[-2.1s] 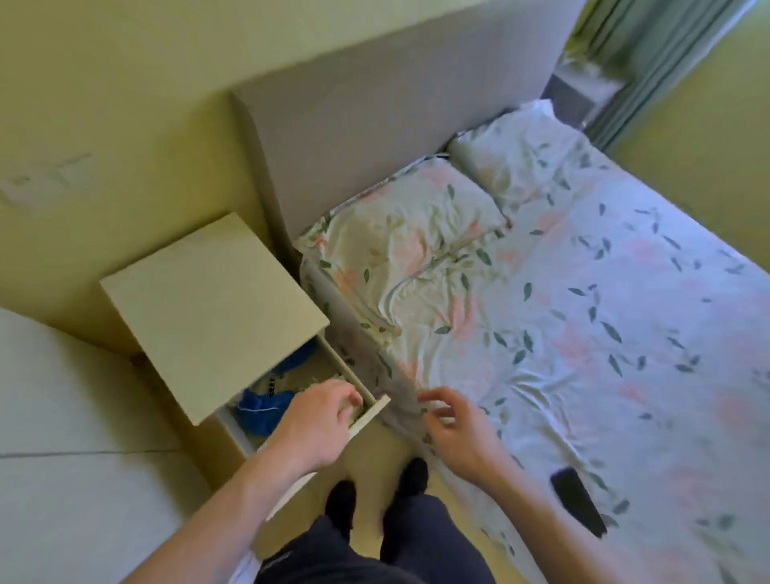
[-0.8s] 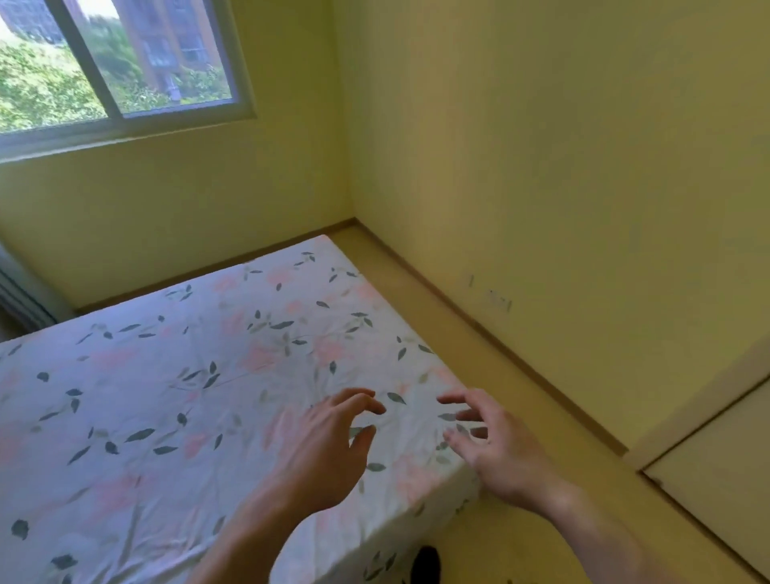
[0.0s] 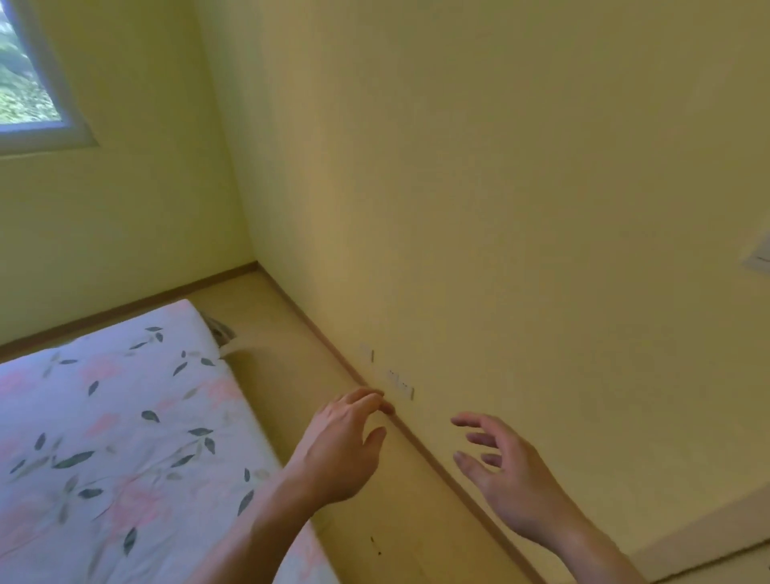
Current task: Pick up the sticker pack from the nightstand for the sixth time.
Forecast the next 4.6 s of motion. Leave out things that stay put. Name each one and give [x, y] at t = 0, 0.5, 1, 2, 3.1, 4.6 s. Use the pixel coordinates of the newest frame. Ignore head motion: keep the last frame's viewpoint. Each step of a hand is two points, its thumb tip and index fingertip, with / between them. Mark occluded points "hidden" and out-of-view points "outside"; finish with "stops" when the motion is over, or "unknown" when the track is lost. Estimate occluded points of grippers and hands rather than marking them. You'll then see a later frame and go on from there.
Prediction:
left hand: [386, 426]/[396, 408] [327, 333]/[319, 312] [234, 255]/[225, 239] [140, 167]/[129, 158] outside outside
right hand: [452, 455]/[447, 426] [398, 307]/[388, 290] [294, 230]/[284, 214] [169, 145]/[157, 135] [18, 127]/[3, 120] outside

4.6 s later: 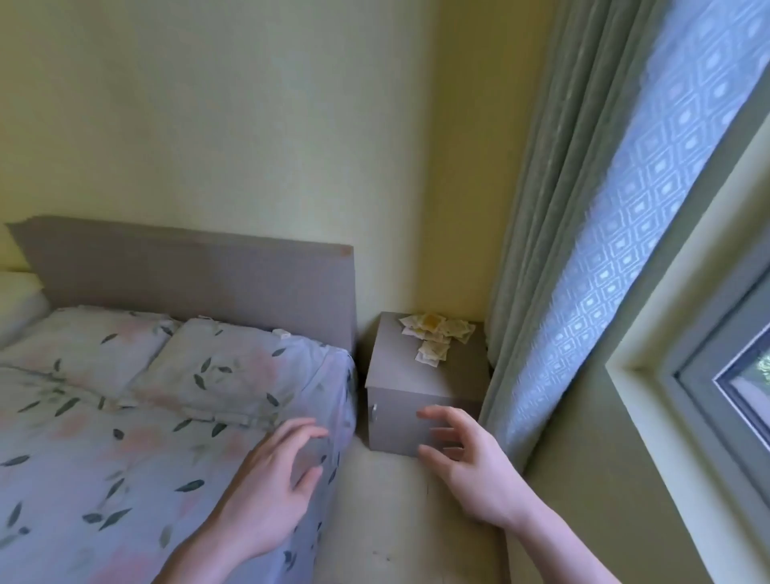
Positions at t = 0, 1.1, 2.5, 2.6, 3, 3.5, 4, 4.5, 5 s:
pair of white and yellow sticker packs: [455, 328] [455, 328] [455, 328] [455, 328] [452, 327] [450, 329] [455, 333] [451, 326] [428, 333]
left hand: [321, 462]/[332, 434] [415, 318]/[415, 315] [440, 348]/[433, 349] [440, 348]/[433, 350] [437, 355]/[425, 349] [414, 358]/[409, 353] stops
right hand: [423, 447]/[419, 418] [461, 310]/[462, 303] [466, 341]/[467, 336] [464, 337]/[465, 331] [448, 325]/[463, 325] [458, 327]/[464, 331] [463, 335]/[461, 335] [455, 315]/[451, 320] [424, 324]/[431, 325]

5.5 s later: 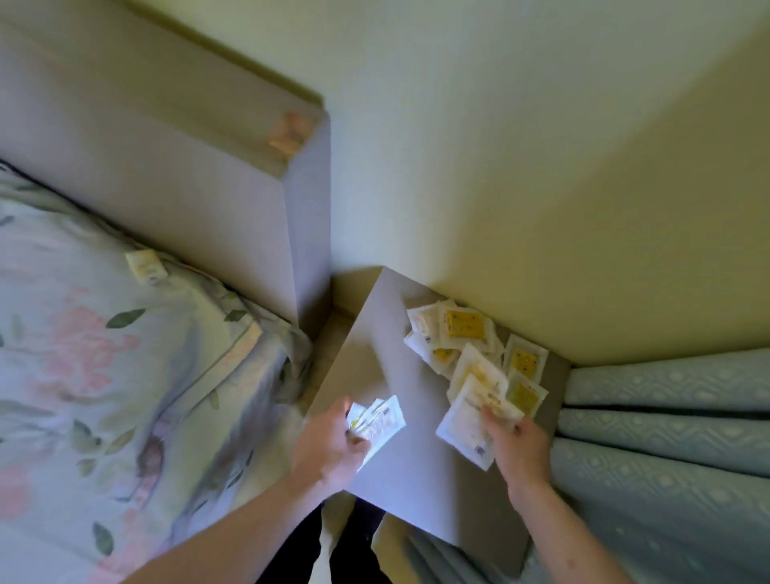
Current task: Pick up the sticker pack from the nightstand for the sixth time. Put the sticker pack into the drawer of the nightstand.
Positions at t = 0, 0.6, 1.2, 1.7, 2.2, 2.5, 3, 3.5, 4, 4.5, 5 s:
bunch of white and yellow sticker packs: [377, 426] outside hidden hidden hidden hidden hidden hidden hidden hidden hidden
pair of white and yellow sticker packs: [478, 409] outside hidden hidden hidden hidden hidden hidden hidden hidden hidden
left hand: [361, 441]/[350, 429] outside unknown
right hand: [483, 410]/[487, 409] outside unknown

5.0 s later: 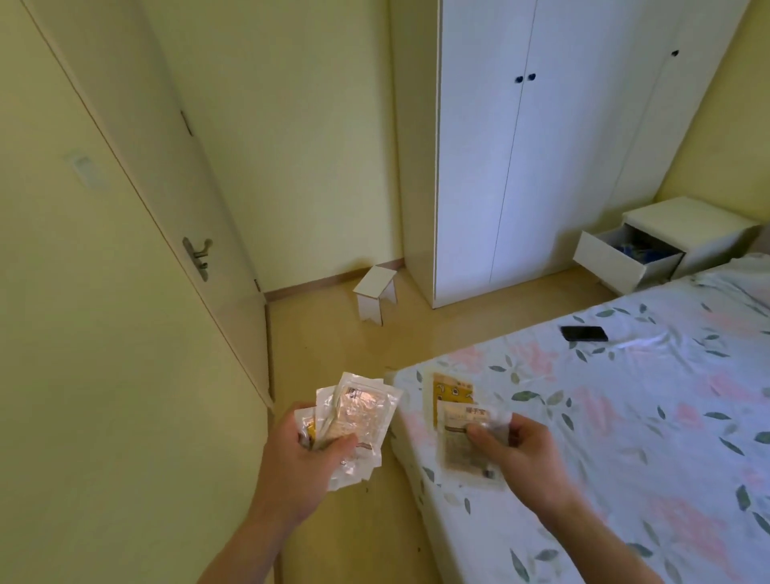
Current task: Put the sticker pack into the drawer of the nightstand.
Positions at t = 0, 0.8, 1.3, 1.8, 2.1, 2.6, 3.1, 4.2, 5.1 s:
bunch of white and yellow sticker packs: [354, 424] [321, 247] [356, 196] [394, 172] [422, 155] [492, 156] [550, 144] [627, 164] [622, 214]
pair of white and yellow sticker packs: [466, 430] [379, 258] [396, 204] [430, 177] [449, 165] [517, 178] [586, 160] [664, 193] [644, 256]
left hand: [353, 443]/[338, 417] [320, 253]/[315, 243] [354, 200]/[352, 192] [393, 174]/[393, 169] [418, 157]/[420, 154] [489, 157]/[491, 157] [549, 145]/[551, 146] [631, 164]/[629, 167] [625, 214]/[623, 215]
right hand: [472, 427]/[468, 424] [387, 263]/[387, 263] [402, 208]/[402, 210] [433, 180]/[435, 182] [450, 169]/[452, 171] [517, 180]/[518, 180] [586, 162]/[585, 164] [668, 191]/[667, 197] [650, 254]/[649, 257]

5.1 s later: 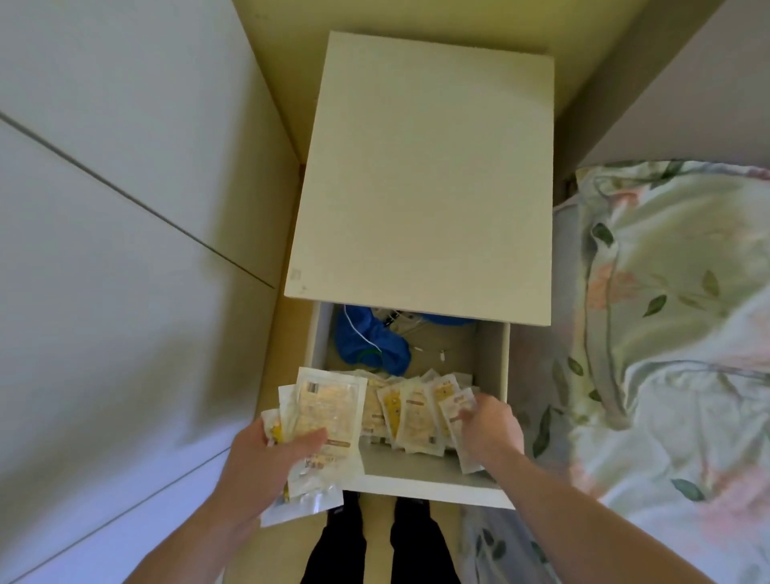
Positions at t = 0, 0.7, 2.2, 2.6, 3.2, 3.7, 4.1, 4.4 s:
bunch of white and yellow sticker packs: [318, 434] [327, 430] [345, 444] [345, 434] [337, 434] [351, 410] [354, 419] [355, 411]
pale sticker pack: hidden hidden [409, 427] [430, 419] [424, 414] [423, 407] stops
yellow sticker pack: hidden hidden [345, 446] [331, 437] [321, 438] [429, 408] [437, 426] [439, 419]
left hand: [329, 441]/[321, 422] [335, 438]/[331, 416] [375, 416]/[372, 399] [359, 404]/[356, 400] [350, 408]/[348, 405] [360, 398]/[371, 385] [349, 408]/[355, 396] [338, 403]/[343, 378]
right hand: [470, 411]/[468, 407] [457, 412]/[458, 397] [425, 411]/[420, 405] [450, 401]/[440, 394] [432, 414]/[430, 366] [438, 402]/[435, 393] [451, 420]/[445, 406] [461, 424]/[452, 383]

